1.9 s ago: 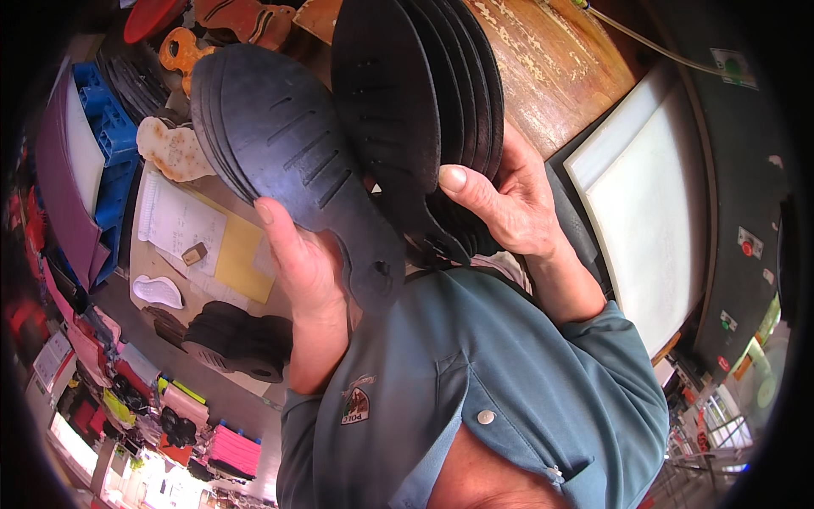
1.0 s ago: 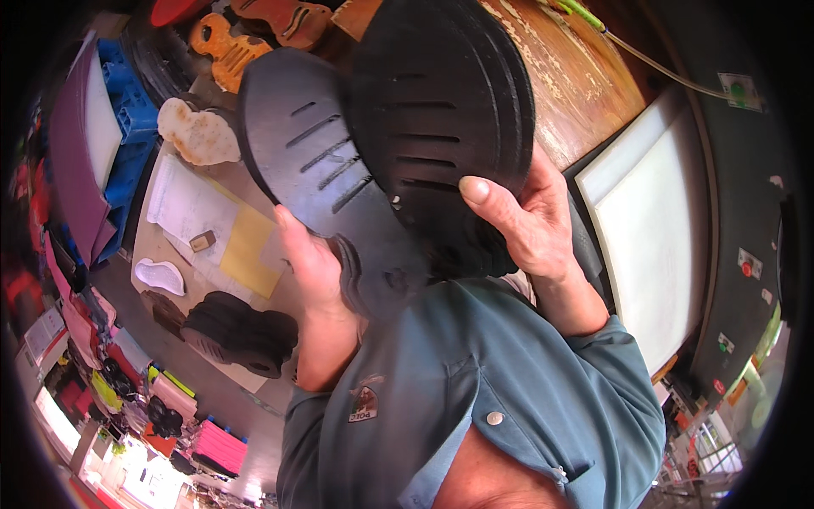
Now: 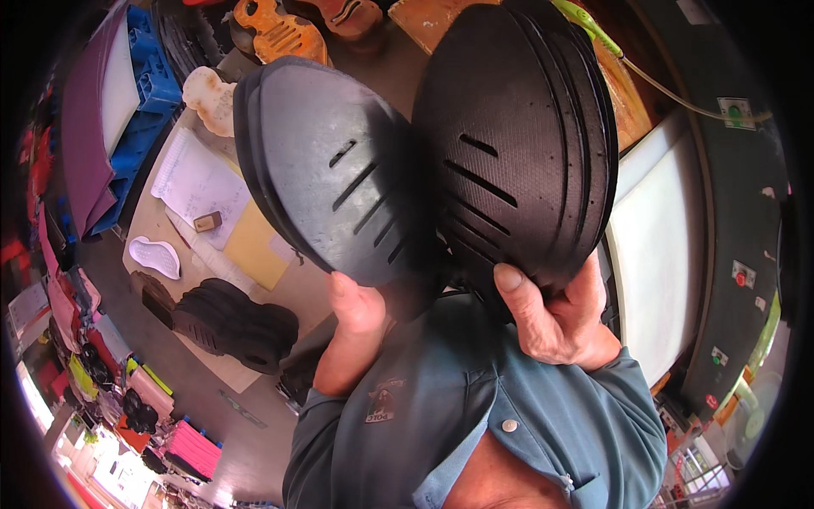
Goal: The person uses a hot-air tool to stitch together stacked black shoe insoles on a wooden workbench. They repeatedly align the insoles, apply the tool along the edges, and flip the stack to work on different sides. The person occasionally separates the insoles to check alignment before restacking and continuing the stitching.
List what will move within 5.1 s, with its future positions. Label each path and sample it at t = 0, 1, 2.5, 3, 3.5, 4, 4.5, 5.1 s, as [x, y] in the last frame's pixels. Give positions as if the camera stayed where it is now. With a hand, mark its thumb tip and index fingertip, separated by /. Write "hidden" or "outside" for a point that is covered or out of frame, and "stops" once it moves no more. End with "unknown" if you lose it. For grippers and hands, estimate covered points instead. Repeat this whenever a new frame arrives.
thick stack of black insoles: [432, 178] [403, 137] [539, 73] [546, 78] [594, 152] [556, 145] [538, 134] [542, 136]
green air gun with hose: [588, 25] [588, 25] [549, 4] [674, 53] [699, 174] [670, 269] [648, 275] [639, 258]
left hand: [292, 286]/[349, 198] [420, 220]/[413, 157] [528, 98]/[527, 45] [544, 60]/[535, 51] [589, 191]/[591, 112] [536, 155]/[565, 97] [514, 99]/[536, 71] [513, 104]/[535, 71]
right hand: [498, 283]/[534, 194] [452, 233]/[464, 141] [553, 30]/[557, 18] [673, 77]/[651, 64] [679, 193]/[675, 185] [650, 281]/[658, 273] [630, 284]/[639, 281] [621, 268]/[630, 263]

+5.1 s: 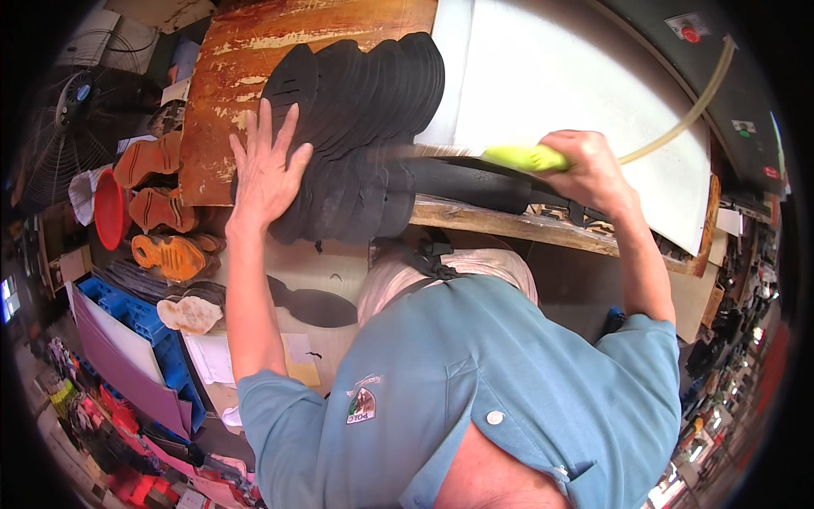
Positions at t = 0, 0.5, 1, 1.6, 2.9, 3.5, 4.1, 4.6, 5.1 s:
thick stack of black insoles: [354, 140] [353, 132] [338, 136] [328, 137] [327, 134] [324, 138] [329, 136] [331, 132] [334, 142]
green air gun with hose: [525, 158] [555, 144] [561, 130] [496, 170] [409, 130] [412, 96] [448, 44] outside outside
left hand: [306, 150]/[291, 108] [335, 145]/[291, 92] [289, 131]/[260, 96] [262, 141]/[239, 113] [256, 155]/[238, 112] [246, 145]/[235, 115] [247, 150]/[236, 117] [266, 155]/[249, 115] [290, 142]/[256, 125]
right hand: [534, 170]/[540, 155] [558, 154]/[567, 144] [564, 151]/[574, 143] [516, 185]/[520, 168] [436, 136]/[451, 125] [433, 107]/[442, 96] [458, 60]/[471, 51] [381, 67]/[408, 35] [353, 84]/[360, 75]

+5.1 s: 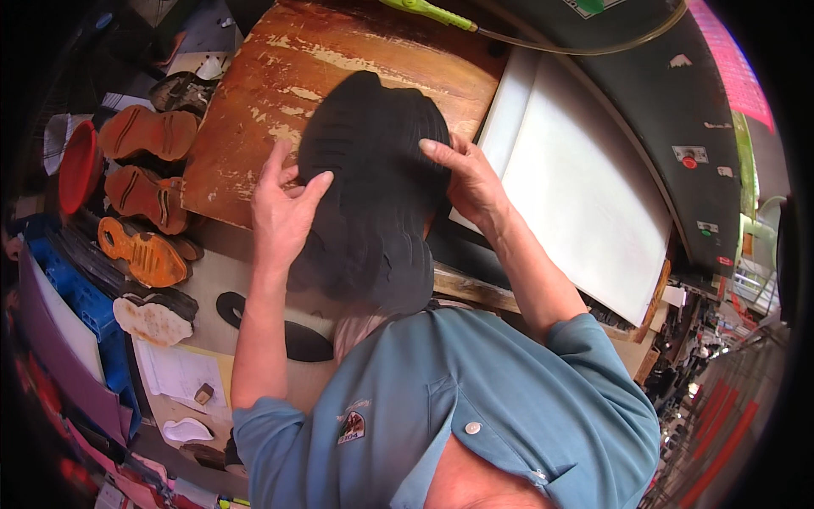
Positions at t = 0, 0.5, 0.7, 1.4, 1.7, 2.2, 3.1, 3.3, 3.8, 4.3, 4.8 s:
thick stack of black insoles: [371, 191] [387, 186] [466, 176] [333, 190] [329, 195] [307, 264] [260, 457] [264, 454] [276, 452] [259, 467] [259, 467]
thinner stack of black insoles: [290, 336] [290, 336] [290, 336] [290, 336] [290, 336] [290, 336] [290, 336] [290, 336] [290, 336] [277, 321] [251, 341]
left hand: [324, 176]/[286, 141] [347, 210]/[290, 151] [451, 279]/[402, 143] [395, 186]/[348, 152] [393, 176]/[344, 152] [289, 349]/[231, 285] [247, 476]/[245, 471] [252, 471]/[250, 466] [254, 480]/[253, 474] [297, 334]/[284, 332] [276, 356]/[277, 337]
right hand: [419, 145]/[409, 129] [392, 186]/[392, 145] [509, 151]/[474, 98] [431, 81]/[394, 79] [436, 65]/[398, 85] [341, 317]/[324, 253] [287, 476]/[269, 448] [291, 474]/[274, 447] [274, 386]/[257, 370] [294, 321]/[306, 297] [282, 359]/[285, 335]

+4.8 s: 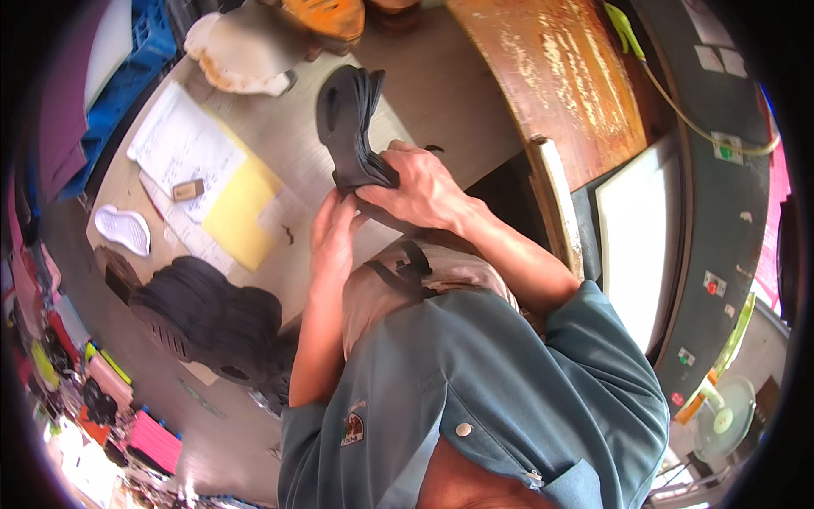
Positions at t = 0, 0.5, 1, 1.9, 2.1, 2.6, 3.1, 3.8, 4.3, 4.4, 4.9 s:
thinner stack of black insoles: [359, 146] [573, 196] [628, 187] [591, 182] [603, 175] [617, 168] [587, 163] [563, 144] [556, 135] [557, 137] [547, 127]
green air gun with hose: [625, 31] [625, 31] [625, 31] [625, 31] [624, 30] [633, 121] [665, 233] [639, 256] [640, 247] [636, 241] [629, 223]
left hand: [340, 195]/[348, 180] [550, 163]/[543, 123] [629, 158]/[622, 135] [583, 160]/[588, 119] [588, 168]/[592, 126] [608, 68]/[605, 70] [610, 146]/[607, 115] [570, 123]/[585, 102] [556, 107]/[569, 77] [557, 107]/[571, 79] [542, 75]/[555, 53]
right hand: [366, 194]/[384, 176] [567, 197]/[567, 179] [619, 194]/[648, 165] [657, 139]/[672, 129] [624, 60]/[632, 61] [636, 164]/[643, 152] [648, 235]/[653, 221] [633, 260]/[638, 258] [633, 249]/[636, 252] [629, 246]/[633, 249] [622, 230]/[628, 228]

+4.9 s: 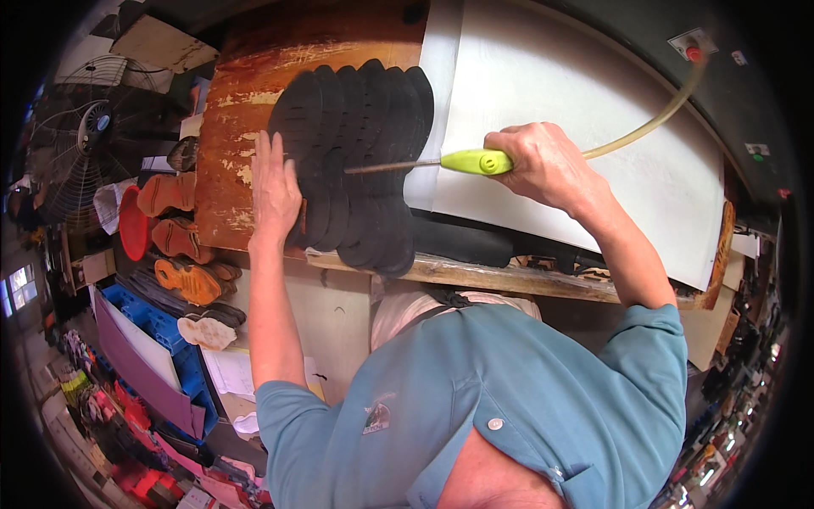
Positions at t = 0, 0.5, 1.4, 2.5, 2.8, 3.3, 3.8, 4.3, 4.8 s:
thinner stack of black insoles: [356, 163] [350, 163] [351, 164] [351, 160] [351, 160] [346, 160] [348, 157] [339, 157] [338, 154]
green air gun with hose: [478, 162] [445, 134] [477, 147] [496, 150] [503, 136] [487, 145] [538, 155] [524, 172] [542, 164]
left hand: [290, 163]/[274, 136] [269, 163]/[251, 140] [295, 151]/[264, 128] [317, 156]/[284, 126] [321, 155]/[288, 122] [319, 159]/[286, 128] [340, 166]/[298, 128] [313, 161]/[277, 129] [325, 172]/[280, 130]
right hand: [494, 166]/[498, 155] [458, 139]/[469, 133] [488, 146]/[497, 137] [501, 142]/[513, 135] [506, 157]/[516, 150] [496, 151]/[507, 141] [536, 170]/[547, 164] [531, 179]/[539, 173] [540, 169]/[555, 166]

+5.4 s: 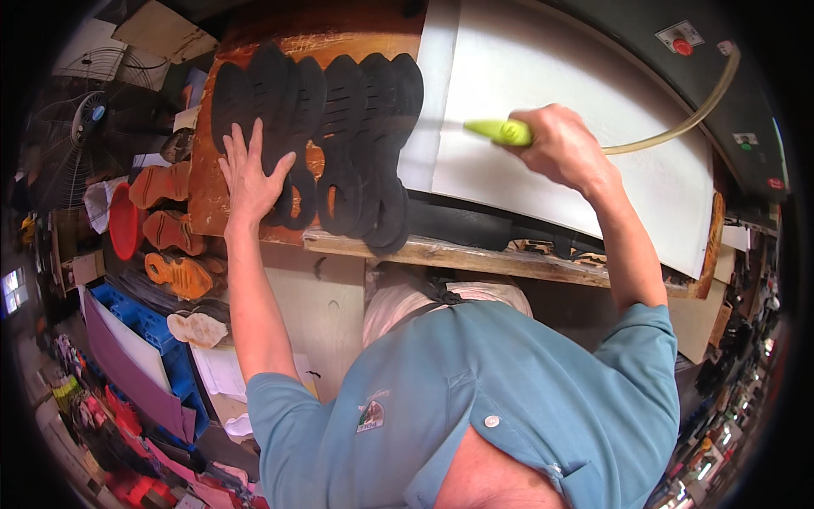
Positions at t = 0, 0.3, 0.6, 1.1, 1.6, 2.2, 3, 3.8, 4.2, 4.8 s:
thinner stack of black insoles: [328, 146] [318, 144] [318, 142] [319, 139] [322, 138] [324, 137] [327, 141] [317, 132] [315, 134] [312, 137]
green air gun with hose: [501, 131] [480, 133] [483, 116] [481, 123] [514, 117] [465, 97] [507, 166] [505, 129] [485, 122] [504, 113]
left hand: [290, 157]/[258, 120] [274, 156]/[243, 123] [283, 159]/[249, 124] [308, 157]/[265, 112] unknown
right hand: [501, 143]/[513, 137] [487, 147]/[499, 140] [484, 135]/[494, 130] [487, 135]/[499, 127] [515, 130]/[528, 126] [475, 108]/[486, 101] [515, 168]/[524, 158] [510, 130]/[523, 121] [490, 121]/[503, 115] [508, 129]/[526, 121]

